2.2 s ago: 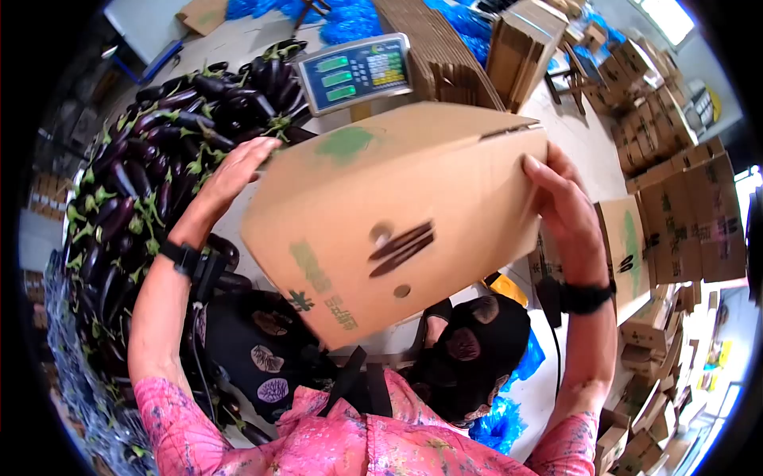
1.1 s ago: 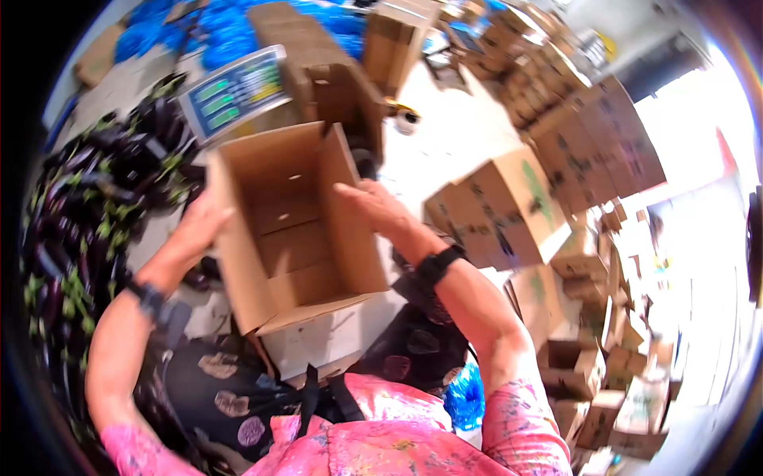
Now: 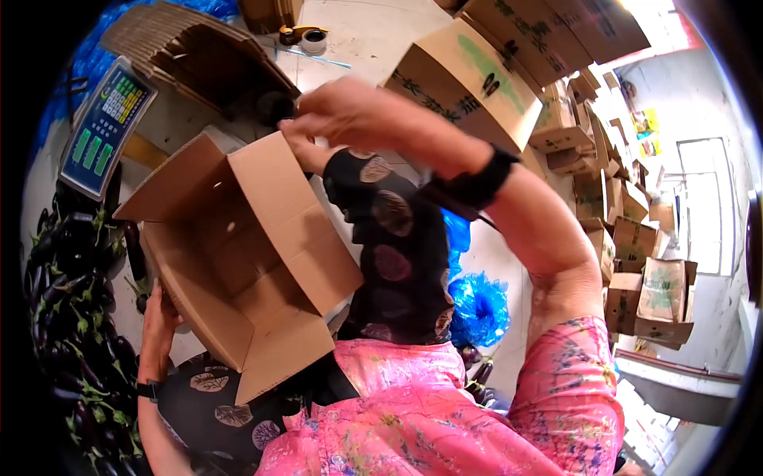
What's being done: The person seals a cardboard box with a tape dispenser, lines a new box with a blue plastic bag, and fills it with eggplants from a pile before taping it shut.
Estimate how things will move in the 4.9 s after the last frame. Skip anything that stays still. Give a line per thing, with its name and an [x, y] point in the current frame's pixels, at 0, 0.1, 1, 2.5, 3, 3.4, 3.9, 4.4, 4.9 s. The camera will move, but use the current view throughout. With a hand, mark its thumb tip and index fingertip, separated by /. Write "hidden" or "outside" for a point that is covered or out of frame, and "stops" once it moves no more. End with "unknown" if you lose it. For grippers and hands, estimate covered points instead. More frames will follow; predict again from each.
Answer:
open cardboard box: [236, 259] [235, 260] [227, 245] stops
blue plastic liner bag: [477, 309] [477, 309] [474, 308] [480, 313] [458, 267] [283, 228] [137, 217] [164, 280] [240, 272]
left hand: [156, 279]/[176, 279] [157, 282]/[167, 277] [124, 280]/[122, 260] [409, 323]/[417, 292] [396, 235]/[397, 209] unknown
right hand: [295, 140]/[307, 133] [382, 125]/[389, 116] [493, 300]/[495, 304] [491, 268]/[486, 275] [586, 217]/[555, 195] [449, 303]/[443, 273] [198, 252]/[204, 246] [232, 274]/[241, 256] [267, 161]/[260, 168]

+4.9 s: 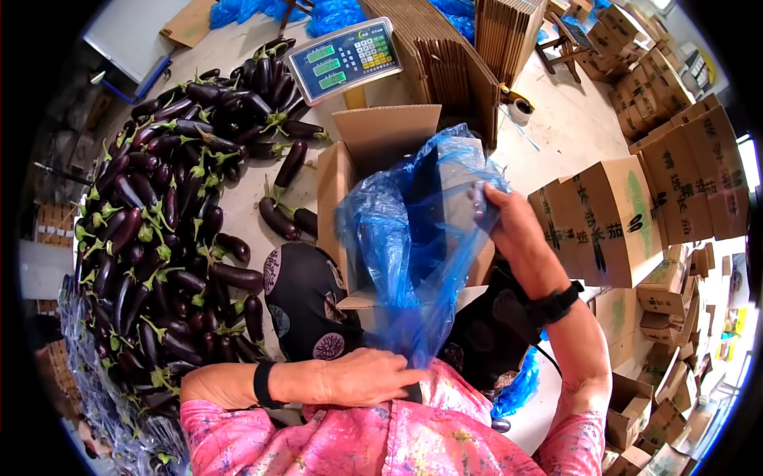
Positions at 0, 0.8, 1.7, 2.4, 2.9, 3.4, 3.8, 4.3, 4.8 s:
blue plastic liner bag: [417, 238] [456, 247] [422, 192] [387, 152] [418, 198] [411, 180] [414, 171] [391, 181] [391, 223]
left hand: [404, 396]/[423, 376] [465, 182]/[477, 145] [267, 151]/[272, 142] [241, 146]/[245, 142] [309, 209]/[309, 217] [272, 192]/[277, 189] [352, 231]/[365, 204] [394, 228]/[403, 205] [303, 334]/[316, 324]
right hand: [486, 183]/[476, 184] [483, 279]/[458, 253] [538, 165]/[524, 169] [495, 62]/[482, 78] [511, 174]/[515, 178] [482, 236]/[475, 223] [459, 212]/[457, 205] [457, 233]/[467, 237] [476, 319]/[475, 318]

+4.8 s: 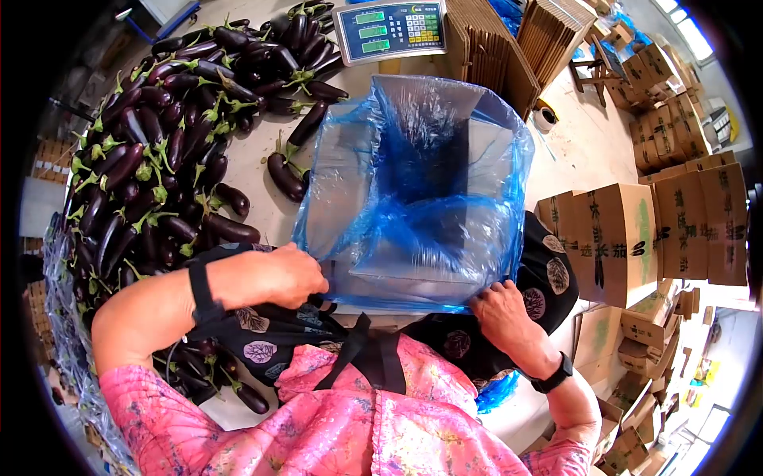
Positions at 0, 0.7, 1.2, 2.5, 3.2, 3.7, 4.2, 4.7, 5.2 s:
open cardboard box: [415, 196] [417, 191] [404, 182] [414, 188] stops
blue plastic liner bag: [415, 196] [415, 188] [436, 179] [414, 188] stops
long purple eggplant: hidden hidden [204, 229] [230, 218] [243, 331] hidden hidden hidden hidden
curved dark eggplant: hidden hidden hidden hidden [262, 317] [283, 322] [238, 287] [258, 152] [409, 207]
left hand: [302, 299]/[316, 290] [322, 198]/[319, 197] [300, 214]/[316, 213] [214, 217]/[240, 206] [242, 327]/[243, 308] [287, 337]/[268, 316] [213, 289]/[242, 274] [201, 161]/[259, 127] [278, 175]/[269, 181]
right hand: [481, 309]/[479, 308] [503, 276]/[509, 257] [464, 220]/[468, 198] [400, 255]/[387, 241] [414, 250]/[406, 239] [444, 246]/[434, 242] [403, 247]/[398, 242] [261, 186]/[308, 131] [376, 194]/[402, 183]

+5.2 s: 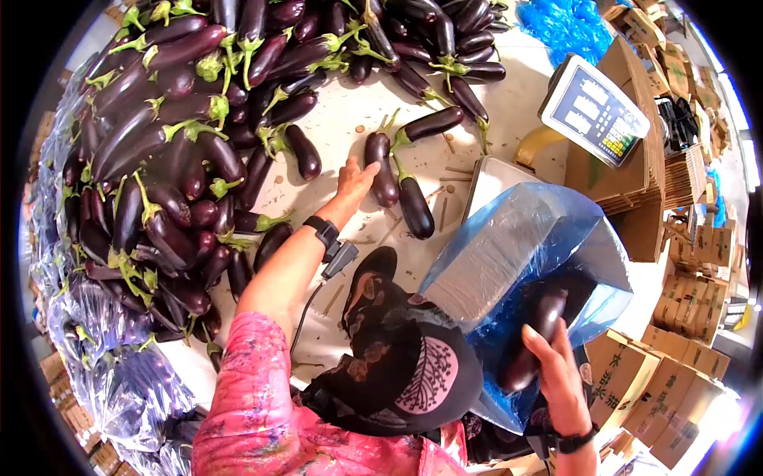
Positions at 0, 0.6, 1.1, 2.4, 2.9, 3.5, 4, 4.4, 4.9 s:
curved dark eggplant: [533, 337] [504, 325] [485, 318] stops
plump purple eggplant: [380, 168] [381, 183] [415, 197] [574, 364] [496, 310] [495, 308] [505, 312] stops
dark long-stemmed eggplant: [415, 207] [415, 207] [415, 207] [415, 207] [415, 207] [403, 218] [433, 233] [562, 325] [507, 281]
left hand: [377, 164]/[357, 159] [362, 170]/[399, 180] [386, 176]/[435, 189] [447, 263]/[453, 233] [439, 273]/[439, 271] [412, 214]/[407, 209] [427, 246]/[442, 198] [543, 322]/[601, 276] [431, 174]/[420, 155]
right hand: [534, 333]/[540, 310] [471, 300]/[469, 291] [508, 322]/[506, 308] [592, 357]/[566, 331] [505, 288]/[511, 297] [496, 297]/[509, 304] [538, 298]/[532, 294] [590, 336]/[560, 302] [498, 266]/[518, 247]

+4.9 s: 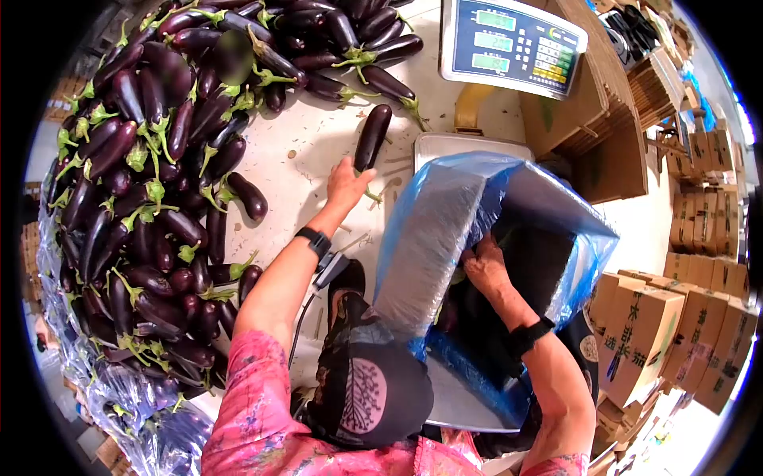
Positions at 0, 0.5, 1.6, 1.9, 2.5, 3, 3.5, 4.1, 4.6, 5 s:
open cardboard box: [491, 286] [491, 286] [491, 286] [491, 286] [491, 286] [496, 284] [495, 285] [501, 235] [476, 279] [476, 279]
blue plastic liner bag: [491, 283] [491, 283] [491, 283] [491, 283] [491, 283] [496, 281] [494, 281] [496, 229] [473, 277] [473, 277]
dark long-stemmed eggplant: [475, 264] [461, 247] stops
slender purple eggplant: [372, 137] [364, 142] [529, 293] [527, 305] [307, 267] stops
thick purple eggplant: [161, 313] [161, 313] [161, 313] [161, 313] [161, 313] [161, 313] [161, 313] [161, 313] [151, 302] [174, 337]
left hand: [368, 176]/[352, 159] [349, 167]/[354, 172] [517, 302]/[494, 308] [523, 315]/[498, 300] [301, 304]/[297, 280] [370, 238]/[361, 218] [422, 223]/[421, 202] [263, 320]/[261, 310] [166, 303]/[147, 314] [159, 344]/[174, 317]
right hand: [459, 251]/[479, 223] [482, 262]/[492, 251] [538, 324]/[548, 311] [547, 342]/[554, 322] [468, 338]/[471, 312] [604, 236]/[610, 235] [576, 219]/[583, 215] [582, 198]/[596, 172] [510, 291]/[513, 250] [454, 345]/[452, 320]

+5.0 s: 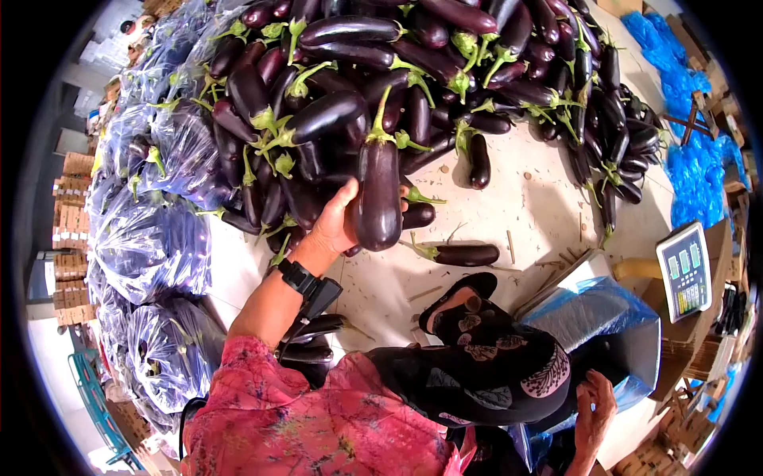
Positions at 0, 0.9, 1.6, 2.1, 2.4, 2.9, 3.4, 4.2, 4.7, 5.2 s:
slender purple eggplant: [465, 253] [465, 253] [465, 253] [465, 253] [465, 253] [465, 253] [465, 253] [465, 253] [465, 253] [491, 253]
thick purple eggplant: [378, 193] [591, 375] [583, 358] [586, 353] stops
dark eggplant with curved stem: hidden hidden [397, 286] [469, 267] [576, 281] [631, 399] [610, 397] [560, 392] hidden hidden
left hand: [359, 179]/[395, 179] [616, 345]/[634, 326] [399, 299]/[406, 273] [468, 252]/[482, 246] [574, 283]/[589, 238] [619, 393]/[663, 379] [567, 307]/[581, 281] [604, 361]/[603, 349] [411, 270]/[416, 259] [484, 269]/[481, 253]
right hand: [583, 390]/[591, 376] [609, 379]/[605, 363] [586, 340]/[596, 346] [579, 348]/[590, 347] [604, 368]/[599, 357] [647, 394]/[643, 370] [618, 395]/[636, 374] [589, 376]/[588, 382] [554, 360]/[581, 352] [588, 385]/[595, 376]

